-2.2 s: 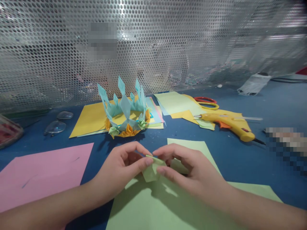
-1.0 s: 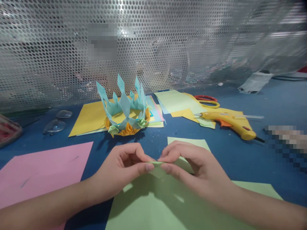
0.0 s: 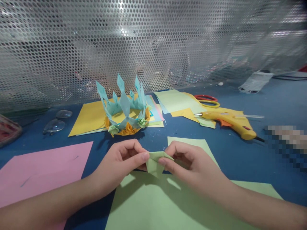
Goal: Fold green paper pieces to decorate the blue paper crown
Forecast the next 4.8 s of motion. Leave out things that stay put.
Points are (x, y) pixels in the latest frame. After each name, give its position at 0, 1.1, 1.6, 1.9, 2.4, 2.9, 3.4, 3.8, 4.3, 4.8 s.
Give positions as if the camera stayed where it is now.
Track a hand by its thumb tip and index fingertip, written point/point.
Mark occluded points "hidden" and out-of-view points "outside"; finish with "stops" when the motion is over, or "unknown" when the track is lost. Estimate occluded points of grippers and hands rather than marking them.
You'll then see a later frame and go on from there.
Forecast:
small folded green paper: (156, 163) (154, 164) (154, 164) (154, 165) (152, 163) (149, 162) (150, 159) (151, 158) (150, 160) (150, 157)
left hand: (156, 154)/(144, 161) (154, 158)/(150, 155) (155, 158)/(152, 155) (155, 160)/(152, 157) (152, 160)/(155, 152) (158, 166)/(151, 165) (158, 171)/(152, 164) (159, 171)/(152, 163) (157, 180)/(153, 166) (160, 166)/(152, 164)
right hand: (159, 160)/(169, 167) (162, 159)/(155, 155) (161, 158)/(156, 152) (160, 159)/(157, 154) (160, 164)/(153, 157) (159, 165)/(155, 164) (155, 159)/(161, 167) (153, 165)/(159, 154) (155, 164)/(164, 170) (153, 162)/(161, 165)

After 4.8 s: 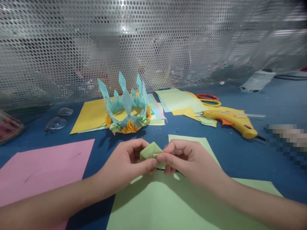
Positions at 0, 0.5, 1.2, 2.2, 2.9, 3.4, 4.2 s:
small folded green paper: (152, 154) (150, 154) (155, 161) (161, 157) (160, 160) (160, 153) (161, 156)
left hand: (161, 163)/(154, 161) (161, 166)/(153, 159) (154, 152)/(154, 156) (156, 165)/(164, 153) (159, 160)/(149, 156) (159, 158)/(153, 158) (156, 149)/(149, 161)
right hand: (155, 159)/(163, 162) (153, 163)/(160, 167) (156, 165)/(169, 170) (158, 162)/(167, 164) (162, 166)/(168, 170) (157, 161)/(160, 163) (152, 157)/(159, 165)

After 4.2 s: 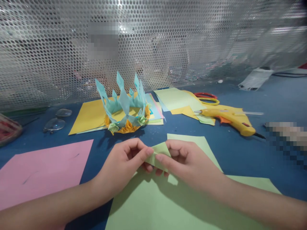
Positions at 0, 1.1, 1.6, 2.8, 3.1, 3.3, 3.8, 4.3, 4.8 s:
small folded green paper: (159, 155) (153, 144) (152, 151) (148, 151) (149, 151) (149, 150) (151, 158) (155, 154) (152, 154)
left hand: (155, 149)/(147, 160) (155, 151)/(154, 151) (154, 148)/(153, 155) (155, 149)/(152, 158) (154, 147)/(153, 156) (155, 149)/(153, 158) (156, 157)/(153, 161) (155, 151)/(144, 156) (154, 151)/(148, 147)
right hand: (150, 156)/(157, 165) (161, 156)/(160, 154) (158, 162)/(157, 157) (160, 153)/(161, 152) (156, 161)/(156, 159) (158, 155)/(156, 160) (161, 158)/(165, 165) (156, 166)/(165, 150) (162, 159)/(161, 159)

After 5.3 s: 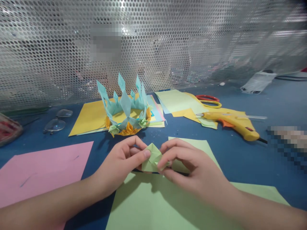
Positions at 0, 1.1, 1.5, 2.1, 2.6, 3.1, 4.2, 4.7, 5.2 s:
small folded green paper: (153, 158) (153, 159) (153, 156) (157, 157) (155, 162) (155, 164) (156, 165) (154, 172) (152, 160)
left hand: (155, 151)/(145, 155) (158, 164)/(152, 152) (157, 162)/(150, 152) (158, 162)/(151, 161) (158, 161)/(153, 155) (161, 170)/(157, 154) (157, 173)/(156, 174) (149, 179)/(150, 183) (155, 157)/(140, 156)
right hand: (166, 167)/(159, 172) (157, 162)/(169, 170) (157, 165)/(157, 158) (162, 164)/(157, 147) (164, 163)/(160, 157) (165, 162)/(160, 167) (167, 166)/(162, 166) (163, 173)/(158, 183) (157, 185)/(150, 164)

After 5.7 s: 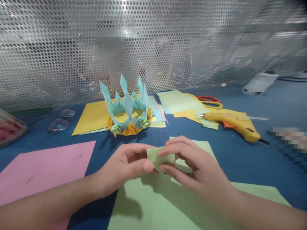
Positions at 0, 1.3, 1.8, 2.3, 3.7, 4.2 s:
small folded green paper: (159, 158) (153, 157) (152, 157) (151, 158) (152, 168) (155, 166)
left hand: (158, 161)/(164, 157) (164, 169)/(164, 171) (158, 166)/(161, 170) (152, 172)/(153, 171) (157, 168)/(161, 163) (152, 163)/(160, 166)
right hand: (164, 163)/(160, 161) (169, 165)/(153, 170) (167, 166)/(157, 171) (161, 160)/(161, 169) (164, 160)/(162, 168) (161, 173)/(154, 155)

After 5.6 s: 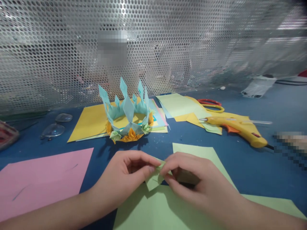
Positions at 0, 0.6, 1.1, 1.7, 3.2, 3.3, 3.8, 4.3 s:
small folded green paper: (156, 174) (159, 174) (162, 173) (161, 171) (159, 196) (161, 188) (158, 173) (157, 179)
left hand: (159, 169)/(163, 168) (166, 184)/(172, 171) (159, 179)/(168, 173) (156, 175)/(166, 176) (156, 205)/(172, 205) (160, 203)/(168, 195) (152, 178)/(157, 180) (156, 187)/(155, 193)
right hand: (172, 178)/(163, 182) (172, 177)/(171, 183) (170, 175)/(168, 170) (168, 171)/(170, 164) (167, 184)/(173, 178) (167, 176)/(173, 170) (174, 176)/(173, 181) (178, 176)/(179, 184)

